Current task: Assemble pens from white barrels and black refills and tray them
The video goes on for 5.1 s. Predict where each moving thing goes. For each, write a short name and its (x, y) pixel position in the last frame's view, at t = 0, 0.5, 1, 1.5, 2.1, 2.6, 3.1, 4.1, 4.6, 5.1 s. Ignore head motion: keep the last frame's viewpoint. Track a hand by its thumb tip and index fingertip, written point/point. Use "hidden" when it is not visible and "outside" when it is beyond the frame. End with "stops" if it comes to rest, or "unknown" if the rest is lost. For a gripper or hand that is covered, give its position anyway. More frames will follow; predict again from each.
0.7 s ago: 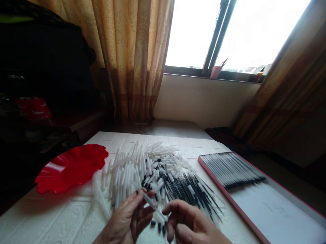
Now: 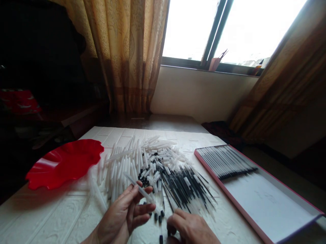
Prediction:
white pen barrel with refill: (139, 188) (138, 186) (138, 186) (140, 188) (142, 191) (141, 191) (141, 192) (145, 193) (148, 196) (155, 190)
left hand: (143, 187)/(140, 185) (143, 185)/(138, 183) (144, 184)/(140, 184) (146, 186)/(142, 186) (147, 190)/(144, 189) (149, 192)/(143, 190) (149, 194)/(144, 190) (149, 192)/(146, 192) (151, 194)/(151, 193) (137, 179)/(140, 180)
right hand: (176, 237)/(171, 234) (173, 207)/(169, 209) (169, 216)/(164, 215) (166, 208)/(163, 207) (164, 208)/(163, 209) (167, 206)/(163, 204) (167, 209)/(165, 211) (167, 208)/(165, 214) (166, 210)/(164, 211) (175, 199)/(172, 209)

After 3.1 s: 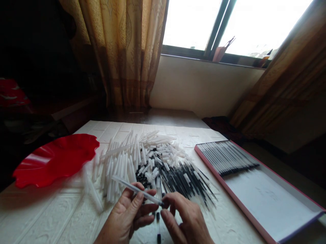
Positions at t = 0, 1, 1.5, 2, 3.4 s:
white pen barrel with refill: (138, 190) (142, 192) (145, 194) (153, 188) (146, 202)
left hand: (146, 193)/(141, 189) (146, 191)/(144, 190) (148, 194)/(148, 191) (132, 178)/(136, 177) (142, 189)/(148, 194)
right hand: (165, 209)/(163, 210) (165, 208)/(164, 214) (164, 209)/(162, 210) (174, 198)/(170, 207) (155, 230)/(159, 237)

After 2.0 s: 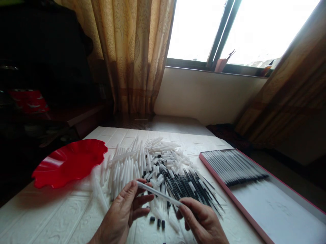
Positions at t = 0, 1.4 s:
white pen barrel with refill: (159, 194) (153, 208)
left hand: (140, 182)/(143, 182) (149, 194)/(154, 200)
right hand: (180, 205)/(176, 215) (162, 236)/outside

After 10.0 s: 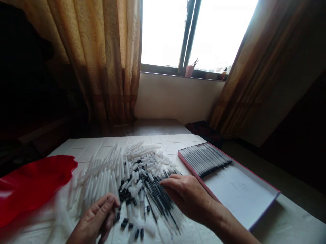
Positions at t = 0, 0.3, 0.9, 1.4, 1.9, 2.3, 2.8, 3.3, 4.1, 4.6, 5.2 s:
white pen barrel: hidden hidden hidden hidden hidden hidden (133, 228) (131, 227) (129, 225) (117, 218) (125, 217)
black ink refill: hidden hidden hidden hidden hidden hidden hidden hidden (158, 202) (123, 212) hidden
left hand: (114, 197)/(117, 207) (110, 195)/(114, 208) (97, 187)/(104, 195) (109, 207)/(124, 197) (113, 205)/(121, 206) (128, 229)/(134, 228) (129, 229)/(135, 227) (129, 228)/(134, 225) (130, 229)/(135, 224) (114, 227)/(123, 220) (124, 223)/(130, 213)
right hand: (165, 187)/(161, 193) (153, 204)/(148, 207) (152, 200)/(148, 204) (141, 221)/(136, 221) (155, 200)/(150, 203) (156, 199)/(149, 192) (155, 198)/(152, 198) (159, 193)/(157, 199) (142, 217)/(146, 218) (158, 199)/(152, 201) (155, 209)/(147, 208)

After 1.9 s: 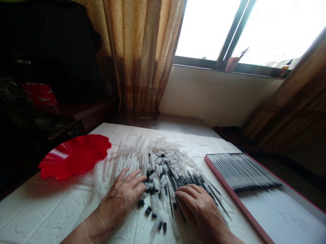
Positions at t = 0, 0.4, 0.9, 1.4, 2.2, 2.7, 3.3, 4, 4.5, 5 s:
white pen barrel: hidden hidden (158, 217) (157, 215) (158, 214) (150, 204) (155, 205) (157, 207) (160, 211) (160, 213)
black ink refill: hidden hidden hidden hidden (187, 202) (155, 200) hidden hidden hidden hidden
left hand: (139, 188)/(145, 191) (156, 217)/(160, 217) (155, 217)/(159, 216) (156, 216)/(159, 215) (160, 219)/(162, 214) (149, 212)/(155, 208) (156, 211)/(160, 203) (155, 212)/(162, 208) (159, 215)/(165, 212) (159, 217)/(165, 216)
right hand: (180, 198)/(174, 199) (180, 197)/(173, 188) (179, 195)/(175, 194) (184, 192)/(181, 197) (171, 211)/(173, 213) (187, 199)/(180, 198) (179, 206)/(170, 202) (180, 204)/(175, 204) (173, 215)/(167, 213) (172, 215)/(164, 213)

